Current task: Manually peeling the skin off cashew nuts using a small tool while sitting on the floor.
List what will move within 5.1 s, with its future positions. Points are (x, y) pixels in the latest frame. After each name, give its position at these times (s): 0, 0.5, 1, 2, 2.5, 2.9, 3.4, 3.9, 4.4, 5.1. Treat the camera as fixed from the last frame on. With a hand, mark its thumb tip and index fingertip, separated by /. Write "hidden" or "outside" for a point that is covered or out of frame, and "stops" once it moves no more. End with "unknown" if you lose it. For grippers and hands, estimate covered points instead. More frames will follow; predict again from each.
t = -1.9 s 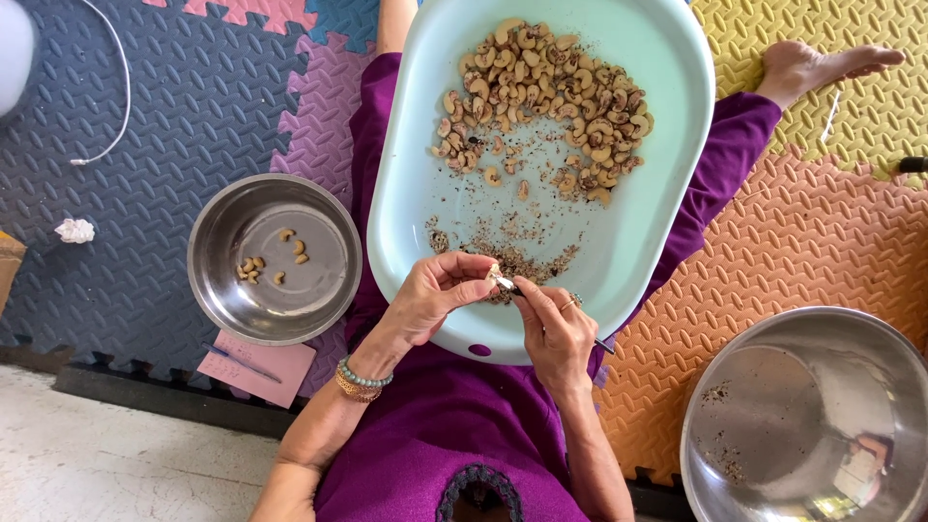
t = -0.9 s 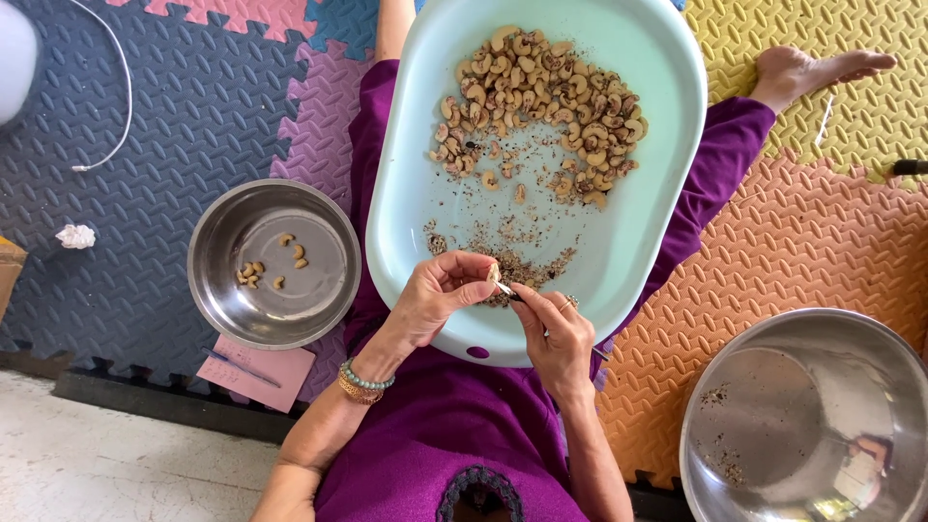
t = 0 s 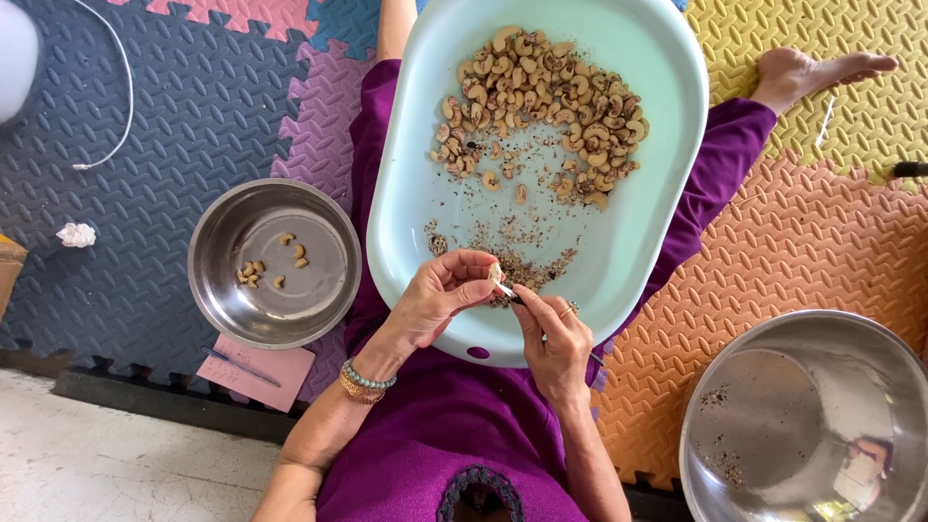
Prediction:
cashew nut: (494, 271) (493, 275) (496, 287) (497, 280) (503, 298) (497, 283) (497, 288) (506, 306) (500, 295) (499, 292)
left hand: (491, 282)/(493, 258) (490, 287)/(491, 264) (493, 296)/(497, 273) (491, 291)/(494, 269) (499, 308)/(501, 285) (491, 294)/(494, 272) (489, 295)/(492, 276) (498, 310)/(501, 287) (494, 305)/(493, 284) (499, 307)/(499, 278)
right hand: (520, 303)/(515, 287) (520, 299)/(516, 284) (531, 289)/(529, 272) (522, 310)/(518, 295) (533, 299)/(528, 283) (524, 310)/(520, 296) (524, 310)/(520, 296) (530, 301)/(526, 287) (523, 311)/(519, 296) (532, 301)/(527, 287)

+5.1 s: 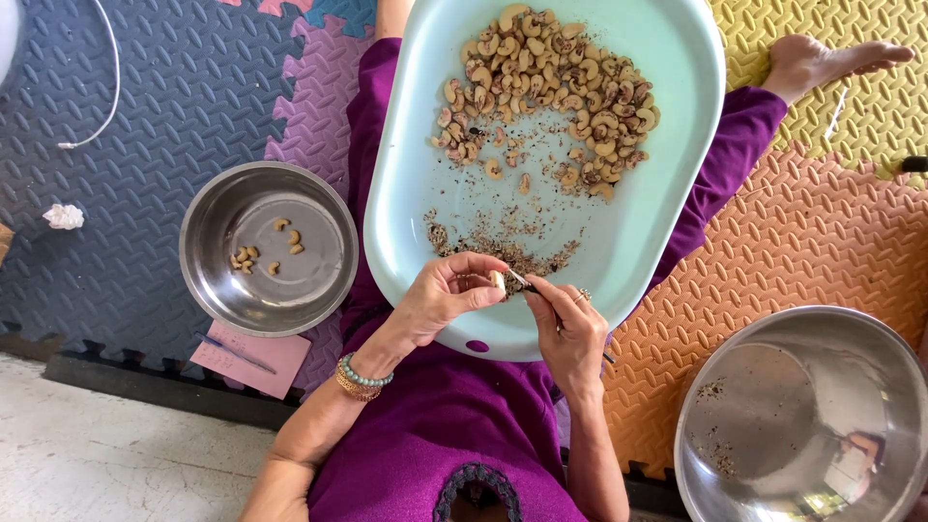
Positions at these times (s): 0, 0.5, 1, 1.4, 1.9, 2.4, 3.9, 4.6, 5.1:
small black-handled peeling knife: (538, 293) (533, 304) (543, 301) (538, 295) (542, 301) (577, 296) (581, 272) (568, 281) (548, 291)
cashew nut: (499, 280) (496, 277) (508, 288) (506, 288) (509, 296) (492, 260) (287, 248) stops
cashew nut: (493, 170) (493, 170) (493, 170) (493, 170) (493, 170) (493, 170) (493, 177) (523, 251) (521, 282)
left hand: (500, 297)/(501, 267) (492, 282)/(493, 264) (491, 283)/(505, 278) (501, 292)/(506, 278) (499, 297)/(502, 284) (496, 273)/(498, 260) (490, 205)/(497, 192) (519, 259)/(526, 246) (510, 296)/(525, 269)
right hand: (535, 292)/(530, 277) (525, 302)/(520, 289) (521, 292)/(519, 281) (521, 291)/(513, 287) (516, 303)/(518, 290) (560, 294)/(555, 278) (566, 266)/(562, 249) (552, 278)/(548, 260) (525, 288)/(532, 266)

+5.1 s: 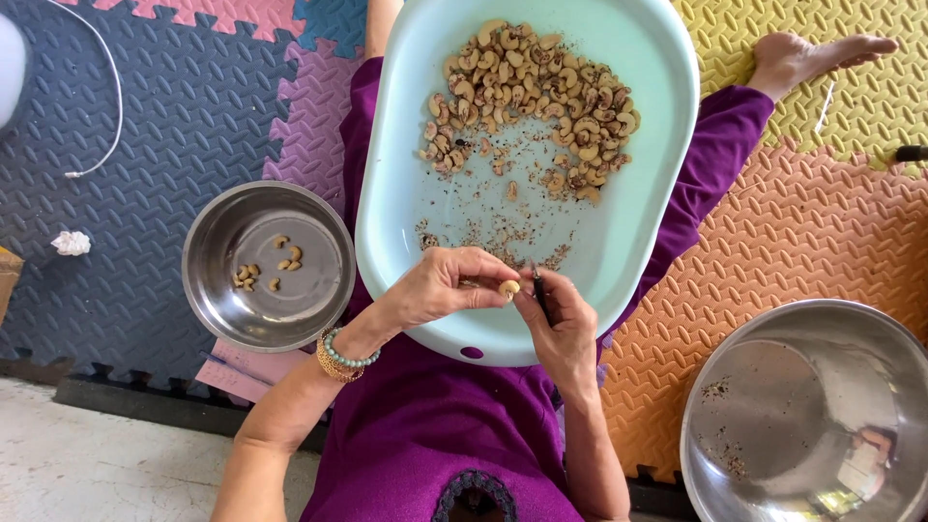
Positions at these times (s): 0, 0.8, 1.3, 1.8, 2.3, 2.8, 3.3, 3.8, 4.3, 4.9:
small black-handled peeling knife: (541, 297) (546, 300) (526, 315) (528, 315) (525, 311) stops
left hand: (502, 304)/(515, 276) (507, 310)/(518, 285) (490, 298)/(505, 278) (493, 301)/(507, 281) (489, 301)/(500, 281) (488, 298)/(497, 278) (491, 291)/(497, 268) (492, 296)/(497, 275) stops
right hand: (518, 295)/(523, 274) (526, 299)/(523, 285) (520, 319)/(511, 302) (521, 313)/(513, 298) (517, 310)/(511, 296) (519, 302)/(516, 287) (518, 303)/(513, 287) (517, 302)/(514, 282) (523, 305)/(521, 289) (520, 304)/(516, 290)

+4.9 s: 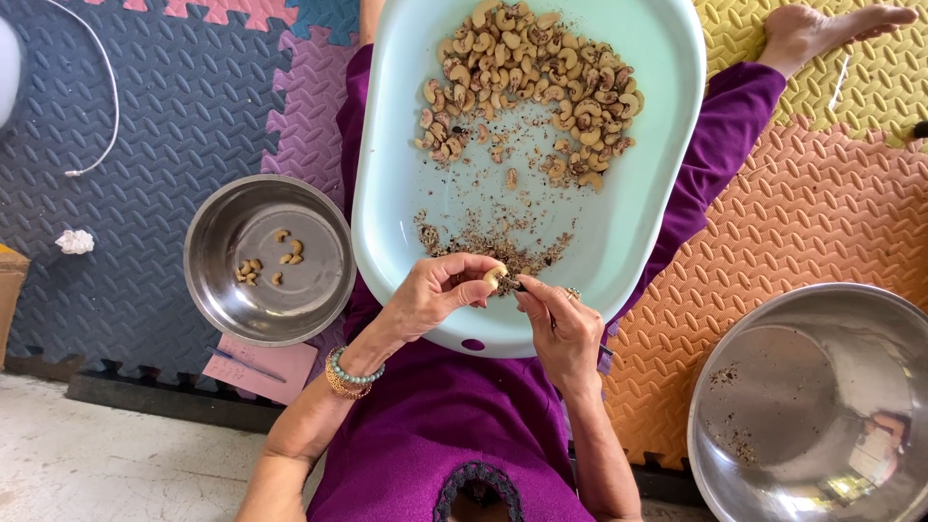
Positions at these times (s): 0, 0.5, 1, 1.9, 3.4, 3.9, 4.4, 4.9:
right hand: (523, 293)/(519, 279) (516, 289)/(509, 281) (525, 291)/(521, 277) (512, 288)/(515, 281) (521, 303)/(512, 295) (526, 300)/(518, 295) (524, 303)/(519, 296) (519, 307)/(509, 300)

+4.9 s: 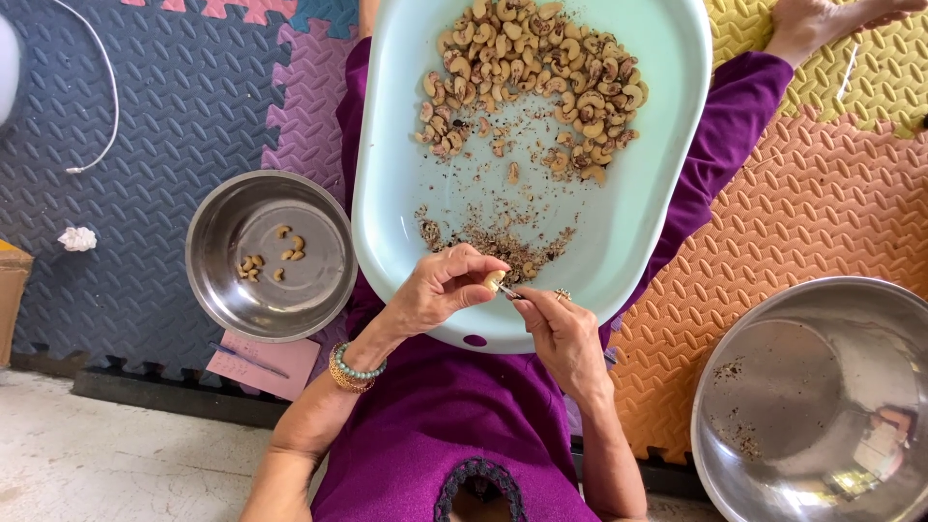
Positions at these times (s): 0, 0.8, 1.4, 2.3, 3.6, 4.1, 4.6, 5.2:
left hand: (492, 296)/(502, 266) (479, 277)/(494, 259) (483, 281)/(502, 263) (488, 287)/(503, 263) stops
right hand: (521, 302)/(511, 295) (535, 294)/(524, 283) (528, 292)/(516, 289) (533, 297)/(516, 299) (519, 294)/(515, 279) (520, 292)/(513, 282) (521, 293)/(515, 282) (523, 288)/(521, 275)

